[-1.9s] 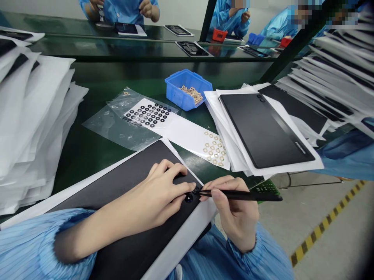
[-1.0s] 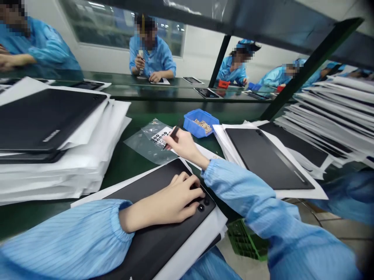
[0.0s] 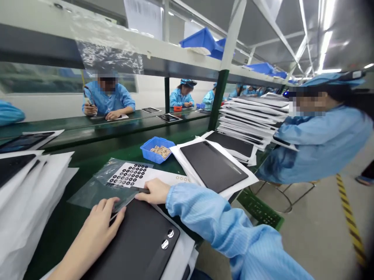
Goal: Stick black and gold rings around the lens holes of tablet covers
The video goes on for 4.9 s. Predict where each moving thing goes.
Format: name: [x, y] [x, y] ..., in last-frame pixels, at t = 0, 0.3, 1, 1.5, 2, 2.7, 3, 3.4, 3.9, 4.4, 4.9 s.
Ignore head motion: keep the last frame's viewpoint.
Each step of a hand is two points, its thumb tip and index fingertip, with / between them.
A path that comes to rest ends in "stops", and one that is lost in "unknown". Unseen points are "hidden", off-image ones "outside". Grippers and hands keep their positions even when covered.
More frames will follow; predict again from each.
black tweezers: [142, 191] [142, 186] [161, 161] [189, 184] [190, 184] [193, 195] [201, 227] [200, 233] [201, 232] [202, 235] [206, 239]
black tablet cover with white liner: [133, 243] [124, 265] outside outside outside stops
gold adhesive ring: hidden hidden hidden hidden hidden [179, 223] [179, 266] [178, 268] stops
white sheet of gold rings: [161, 178] [161, 178] [161, 178] [161, 178] [162, 189] [157, 186] [158, 192] stops
right hand: [135, 199]/[146, 200] [131, 197]/[140, 201] [150, 170]/[158, 176] [178, 177]/[180, 195] [179, 183]/[184, 190] [183, 199]/[188, 206] [190, 227]/[193, 241] [190, 233]/[194, 243] [188, 234]/[193, 245] [188, 240]/[192, 247] [194, 246]/[192, 248]

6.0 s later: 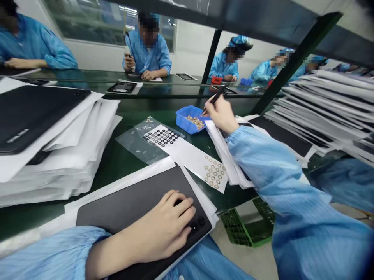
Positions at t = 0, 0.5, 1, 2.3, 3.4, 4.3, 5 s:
black tweezers: [214, 100] [171, 129] [156, 134] [162, 128] [158, 133] [167, 125] [216, 206]
left hand: [189, 226]/[194, 217] [157, 163]/[158, 158] [150, 156]/[152, 154] [134, 128]/[133, 128] [151, 131]/[153, 133] [148, 135]/[148, 137] [195, 201]/[185, 196]
right hand: [207, 107]/[206, 105] [174, 133]/[174, 134] [150, 141]/[155, 139] [157, 133]/[159, 134] [154, 136]/[156, 139] [157, 128]/[162, 133] [205, 219]/[209, 225]

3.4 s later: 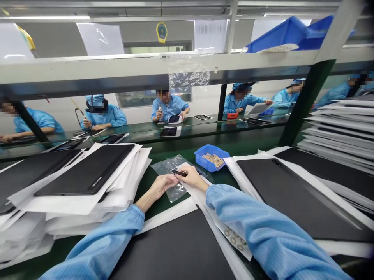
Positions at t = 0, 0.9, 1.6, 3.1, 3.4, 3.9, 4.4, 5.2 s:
black tweezers: [179, 173] [188, 165] [248, 273] outside outside outside outside [268, 279]
clear film of black rings: [181, 179] [182, 173] [185, 173] stops
left hand: [174, 171]/[175, 172] [172, 175]/[171, 176] [220, 259]/[208, 250] outside outside outside outside outside
right hand: [177, 176]/[178, 179] [179, 168]/[183, 173] outside outside outside outside [241, 279]/outside [241, 278]/outside

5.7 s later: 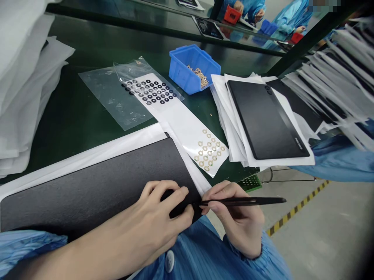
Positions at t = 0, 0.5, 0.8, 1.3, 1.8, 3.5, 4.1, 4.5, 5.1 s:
black tweezers: [242, 201] [199, 123] [130, 88] [173, 109] [174, 131] [235, 120] [228, 130] [229, 166] [227, 172]
left hand: [179, 219]/[192, 209] [181, 218]/[178, 212] [181, 221]/[178, 212] [142, 140]/[140, 133] [139, 129]/[135, 142] unknown
right hand: [210, 200]/[214, 206] [165, 132]/[178, 137] [114, 100]/[120, 104] [168, 117]/[175, 126] [167, 155]/[179, 144] [228, 100]/[210, 128] [216, 126]/[215, 134] [221, 162]/[217, 172] [214, 171]/[213, 180]

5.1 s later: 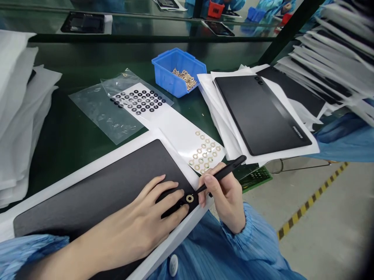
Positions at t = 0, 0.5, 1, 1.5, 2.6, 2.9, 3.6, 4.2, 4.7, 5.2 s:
black tweezers: [220, 174] [221, 174] [221, 174] [229, 181] [237, 175] [225, 34] [116, 82] [131, 82] [120, 84] [119, 95]
gold adhesive ring: [190, 198] [190, 198] [190, 198] hidden [195, 198] [178, 65] hidden hidden hidden hidden
clear film of black rings: [139, 100] [139, 100] [139, 100] [139, 100] [139, 100] [139, 100] [139, 100] [131, 101] [126, 103] [125, 108]
left hand: [172, 218]/[189, 210] [174, 219]/[190, 210] [172, 220]/[189, 211] [174, 213]/[192, 199] [176, 211]/[185, 200] [176, 212]/[183, 203] [90, 113]/[87, 112] [87, 96]/[97, 115] [113, 95]/[119, 99] [113, 95]/[119, 99]
right hand: [207, 175]/[208, 184] [205, 176]/[207, 185] [204, 176]/[207, 183] [210, 184]/[208, 186] [220, 176]/[216, 180] [202, 39]/[199, 45] [113, 95]/[121, 95] [117, 87]/[124, 95] [125, 96]/[121, 96] [117, 104]/[127, 110]

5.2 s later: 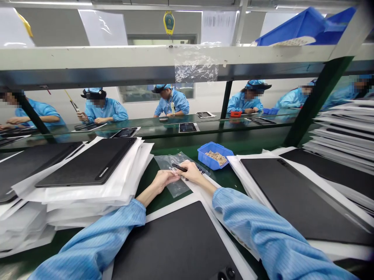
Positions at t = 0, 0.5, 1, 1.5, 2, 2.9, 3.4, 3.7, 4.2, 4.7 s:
black tweezers: [179, 167] [188, 160] [242, 251] [242, 252] [254, 242] [272, 277] [271, 276] [267, 268] [263, 259] [263, 261]
black lens ring: hidden hidden [231, 273] [230, 273] [230, 271] [228, 267] stops
clear film of black rings: [180, 174] [188, 172] stops
left hand: [176, 167]/[178, 169] [172, 174]/[169, 179] [218, 241]/[209, 246] [216, 237]/[209, 243] [217, 279]/[231, 272] outside outside outside outside outside
right hand: [177, 172]/[181, 176] [184, 167]/[187, 170] [232, 269]/[239, 277] [231, 266]/[238, 277] [240, 246]/[240, 264] [242, 264]/[244, 271] [240, 262]/[242, 271] [237, 259]/[243, 273] [240, 256]/[243, 265] [239, 259]/[239, 261]

